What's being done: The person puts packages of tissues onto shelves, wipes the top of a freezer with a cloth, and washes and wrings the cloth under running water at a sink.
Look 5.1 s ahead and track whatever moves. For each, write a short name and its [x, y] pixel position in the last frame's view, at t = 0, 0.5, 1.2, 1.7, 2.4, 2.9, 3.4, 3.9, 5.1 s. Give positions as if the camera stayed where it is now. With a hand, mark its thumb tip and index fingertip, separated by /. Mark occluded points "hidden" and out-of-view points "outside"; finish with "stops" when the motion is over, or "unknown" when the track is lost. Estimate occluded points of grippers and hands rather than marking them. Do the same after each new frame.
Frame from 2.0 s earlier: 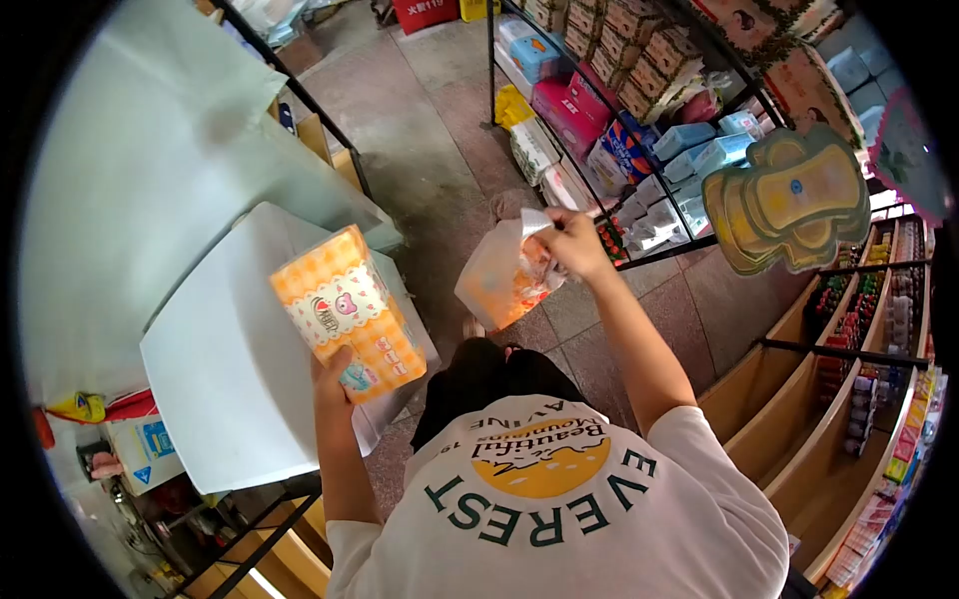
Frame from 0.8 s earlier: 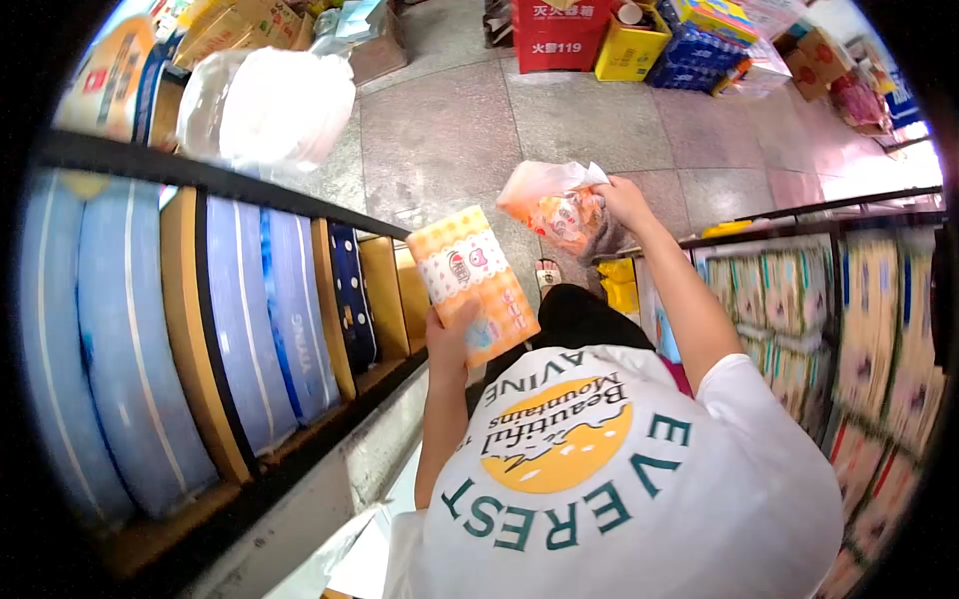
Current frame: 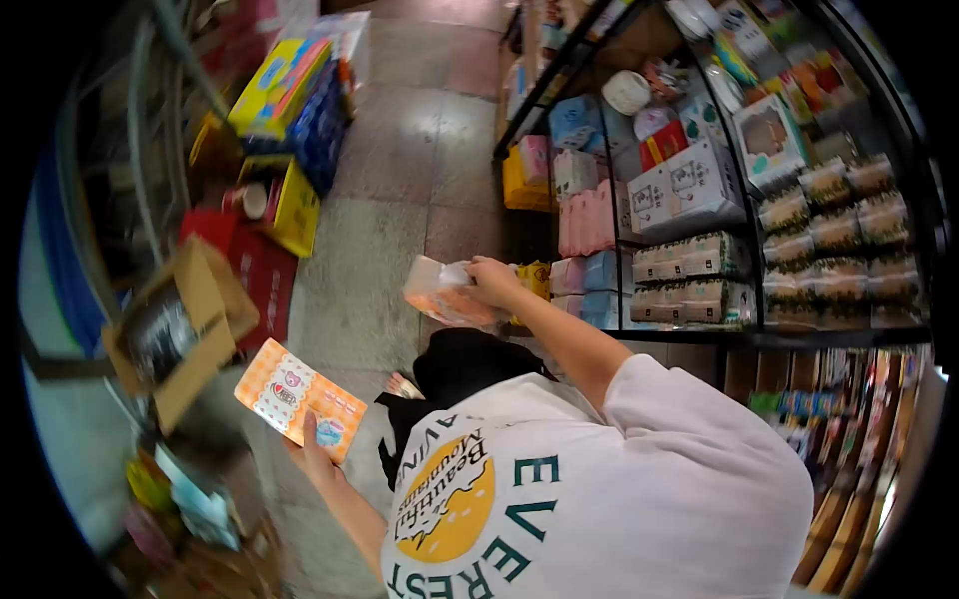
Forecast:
orange checkered tissue pack: [300, 400] [310, 182] [418, 61] [428, 108] [500, 352] [482, 394] [387, 335] [310, 322] [290, 440]
orange and clear plastic bag: [450, 294] [449, 202] [444, 5] [464, 70] [530, 300] [492, 421] [400, 370] [356, 360] hidden
grey cloth: hidden hidden hidden [509, 112] [474, 548] [486, 573] [474, 547] [459, 515] hidden
left hand: [307, 417]/[292, 415] [307, 216]/[290, 181] [374, 53]/[427, 25] [383, 98]/[433, 74] [475, 363]/[503, 319] [465, 408]/[482, 364] [382, 351]/[381, 311] [286, 341]/[297, 314] [248, 456]/[288, 403]
right hand: [460, 290]/[469, 282] [467, 194]/[476, 192] [444, 13]/[457, 22] [490, 113]/[519, 133] [478, 549]/[482, 554] [477, 578]/[484, 580] [482, 551]/[493, 548] [466, 519]/[482, 513] [319, 390]/[335, 374]

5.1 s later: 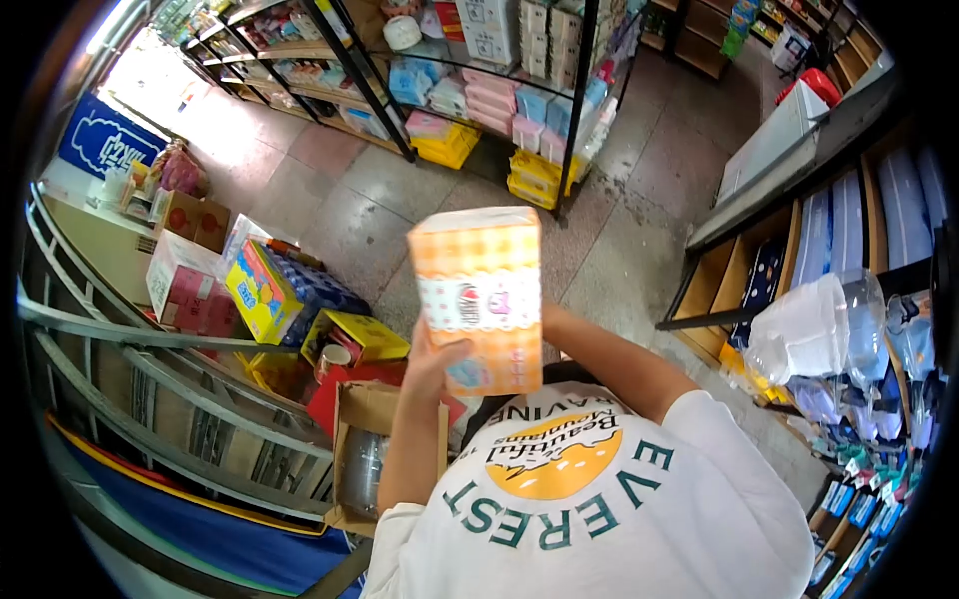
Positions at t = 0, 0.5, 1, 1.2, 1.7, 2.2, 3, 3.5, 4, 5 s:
orange checkered tissue pack: [479, 302] [533, 287] [496, 291] [467, 297] [451, 299] [456, 294] [501, 278] [487, 262] [493, 324] [469, 320]
orange and clear plastic bag: hidden [444, 285] [547, 260] [527, 259] [525, 256] [535, 247] [562, 244] [563, 281] [449, 268] [484, 288]
grey cloth: hidden hidden hidden [564, 286] [563, 270] [579, 275] [589, 283] hidden hidden [572, 276]
left hand: [468, 343]/[456, 292] [510, 326]/[493, 268] [485, 330]/[472, 285] [457, 331]/[450, 301] [433, 328]/[438, 302] [433, 322]/[440, 293] [468, 300]/[462, 272] [459, 286]/[458, 265] [467, 357]/[463, 310] [474, 331]/[452, 308]
right hand: [480, 306]/[477, 288] [493, 309]/[485, 291] [486, 305]/[481, 287] [507, 319]/[499, 302] [510, 303]/[508, 298] [522, 306]/[518, 284] [534, 298]/[539, 294] [584, 287]/[590, 290] [548, 287]/[550, 284] [522, 314]/[511, 297]

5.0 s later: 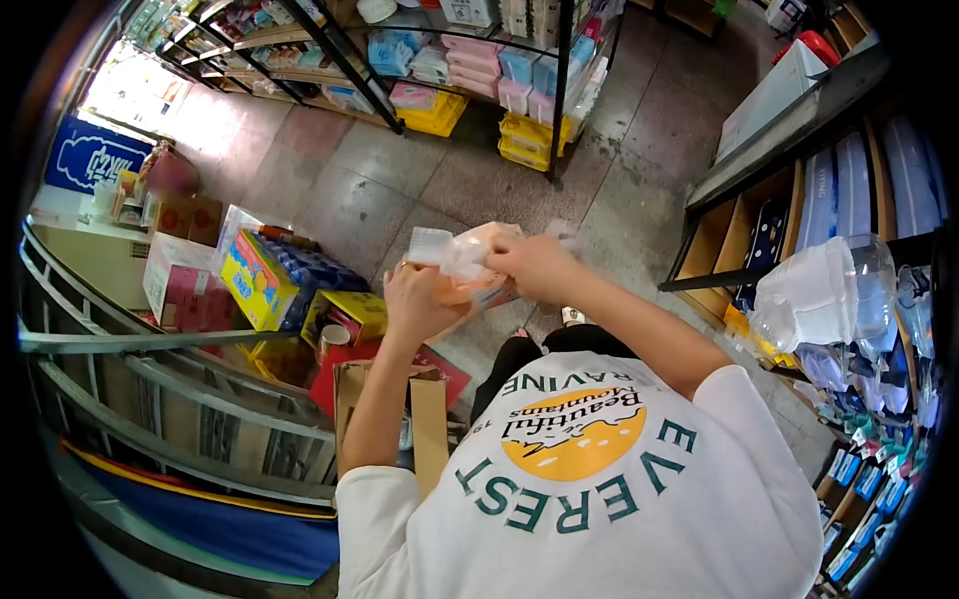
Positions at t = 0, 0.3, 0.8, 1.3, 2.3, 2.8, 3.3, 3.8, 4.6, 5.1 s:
orange checkered tissue pack: [457, 292] [453, 312] [455, 321] [435, 311] [500, 209] [503, 249] [530, 332] [531, 408] [468, 386] [475, 372]
orange and clear plastic bag: [470, 258] [465, 254] [460, 268] [450, 238] [508, 285] [542, 209] [577, 282] [573, 336] [534, 374] [537, 346]
grey cloth: [563, 240] [540, 234] [552, 254] [568, 280] [575, 298] [619, 302] [612, 395] [608, 447] [591, 439] [578, 433]
left hand: [463, 304]/[439, 280] [460, 305]/[436, 289] [467, 304]/[444, 286] [403, 244]/[414, 243] [454, 227]/[458, 219] [492, 277]/[474, 238] [517, 342]/[500, 314] [510, 424]/[494, 398] [431, 397]/[450, 366] [420, 383]/[449, 347]
right hand: [512, 283]/[499, 265] [509, 293]/[496, 274] [507, 294]/[478, 252] [510, 301]/[468, 245] [541, 243]/[548, 215] [542, 260]/[552, 235] [598, 340]/[609, 308] [591, 403]/[581, 394] [541, 430]/[544, 423] [564, 384]/[576, 375]

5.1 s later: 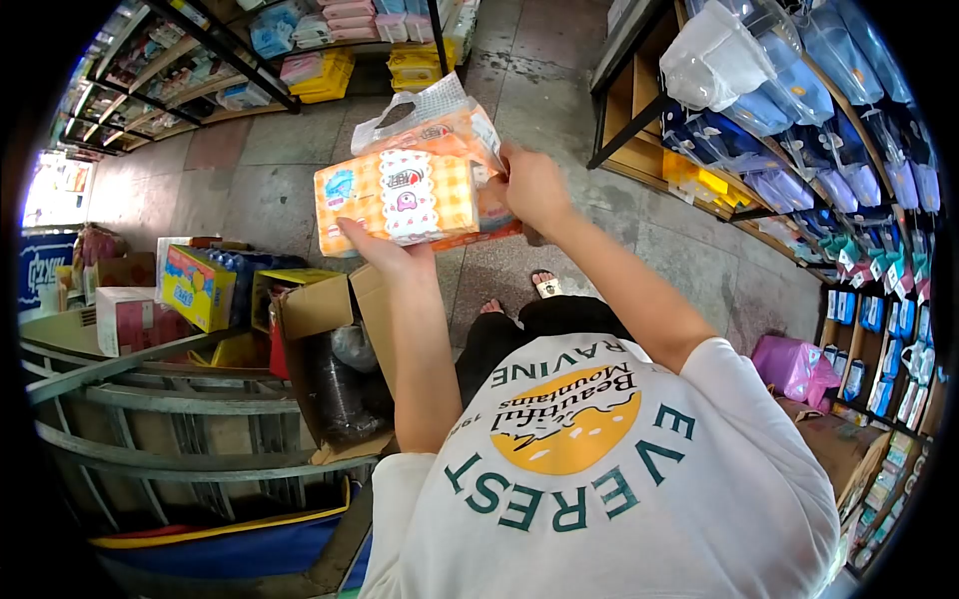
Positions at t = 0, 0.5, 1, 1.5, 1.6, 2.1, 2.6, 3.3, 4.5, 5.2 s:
orange checkered tissue pack: [397, 199] [396, 205] [415, 208] [484, 207] [499, 213] [527, 206] [515, 187] [610, 170] [654, 180] [751, 222]
orange and clear plastic bag: [450, 142] [457, 150] [465, 161] [535, 148] [548, 144] [554, 177] [535, 192] [566, 156] [649, 223] [763, 220]
grey cloth: [535, 235] [539, 261] [553, 255] [630, 238] [621, 264] [629, 274] hidden hidden hidden hidden
left hand: [340, 221]/[365, 189] [343, 233]/[359, 199] [432, 230]/[411, 217] [433, 217]/[450, 202] [434, 214]/[462, 208] [471, 212]/[479, 237] [457, 204]/[447, 222] [563, 153]/[556, 145] [605, 133]/[602, 123] [738, 192]/[736, 187]
right hand: [495, 179]/[505, 169] [488, 235]/[498, 210] [491, 200]/[489, 190] [574, 206]/[572, 193] [583, 207]/[581, 191] [591, 219]/[600, 216] [590, 211]/[589, 183] [603, 207]/[641, 128] [674, 235]/[672, 182] [756, 249]/[755, 225]

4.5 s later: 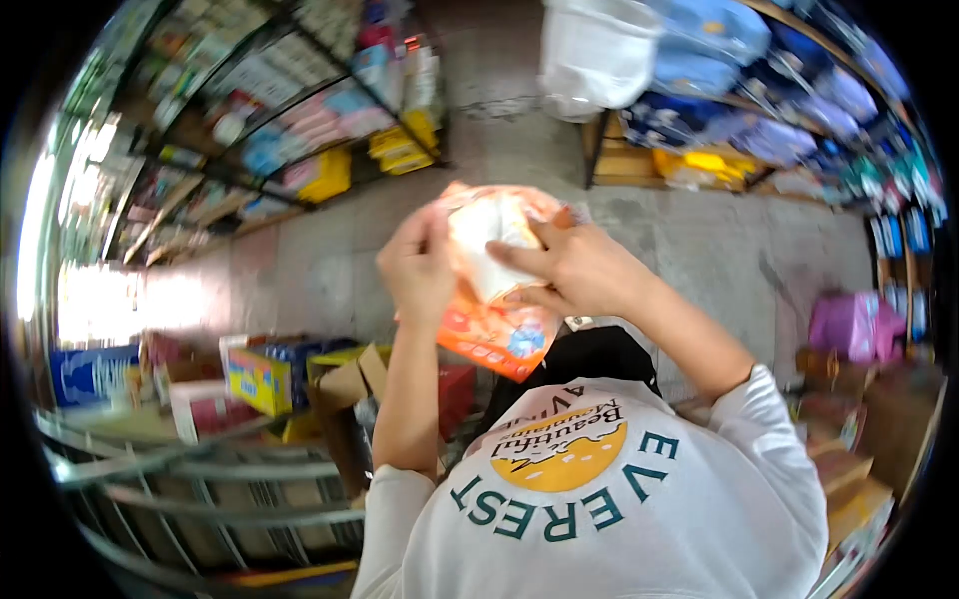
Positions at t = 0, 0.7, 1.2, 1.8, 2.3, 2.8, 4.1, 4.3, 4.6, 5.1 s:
orange checkered tissue pack: [494, 247] [706, 209] [731, 219] [762, 224] [733, 195] [664, 192] hidden hidden hidden hidden
orange and clear plastic bag: [494, 292] [700, 210] [719, 233] [741, 235] [713, 200] [650, 196] [622, 149] stops
grey cloth: hidden hidden hidden hidden [778, 237] [718, 297] [737, 279] [740, 276] [709, 264] [613, 231]
yellow duck tissue pack: [689, 163] [689, 163] [689, 163] [689, 163] [689, 163] [689, 163] [693, 197] [709, 242] [675, 277] [501, 256]
left hand: [440, 222]/[439, 212] [677, 183]/[674, 178] [700, 192]/[695, 188] [752, 204]/[755, 198] [713, 173]/[713, 176] [658, 169]/[661, 171] [643, 170]/[637, 187] [654, 184]/[656, 205] [607, 204]/[625, 221] [421, 308]/[416, 285]
right hand: [521, 296]/[499, 247] [720, 239]/[710, 212] [756, 241]/[748, 224] [768, 238]/[769, 231] [755, 234]/[761, 224] [722, 296]/[724, 294] [716, 207]/[710, 221] [735, 250]/[733, 267] [741, 295]/[745, 307] [565, 201]/[577, 197]

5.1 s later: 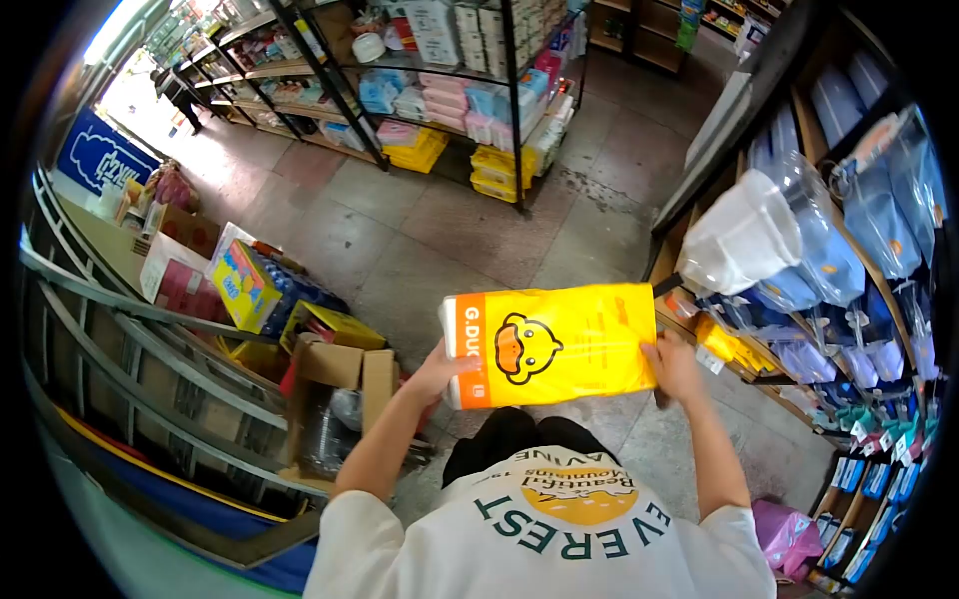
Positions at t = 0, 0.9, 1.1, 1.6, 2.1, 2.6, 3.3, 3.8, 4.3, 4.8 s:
grey cloth: [665, 392] [447, 232] [434, 214] [407, 193] [421, 184] [444, 172] [377, 204] [410, 242] [548, 293] [735, 434]
yellow duck tissue pack: [551, 344] [393, 211] [395, 203] [392, 192] [423, 181] [447, 167] stops
left hand: [480, 365]/[480, 336] [372, 243]/[370, 242] [387, 226]/[372, 232] [361, 201]/[355, 226] [373, 262]/[372, 275] [396, 253]/[394, 261] [374, 200]/[372, 207] [415, 224]/[417, 234] [553, 288]/[549, 289] [729, 451]/[729, 432]
right hand: [646, 347]/[654, 347] [418, 186]/[429, 216] [404, 187]/[411, 204] [390, 177]/[401, 186] [418, 165]/[420, 175] [440, 164]/[445, 168] [442, 152]/[447, 151] [610, 406]/[618, 420] [701, 424]/[701, 430] [744, 450]/[726, 445]

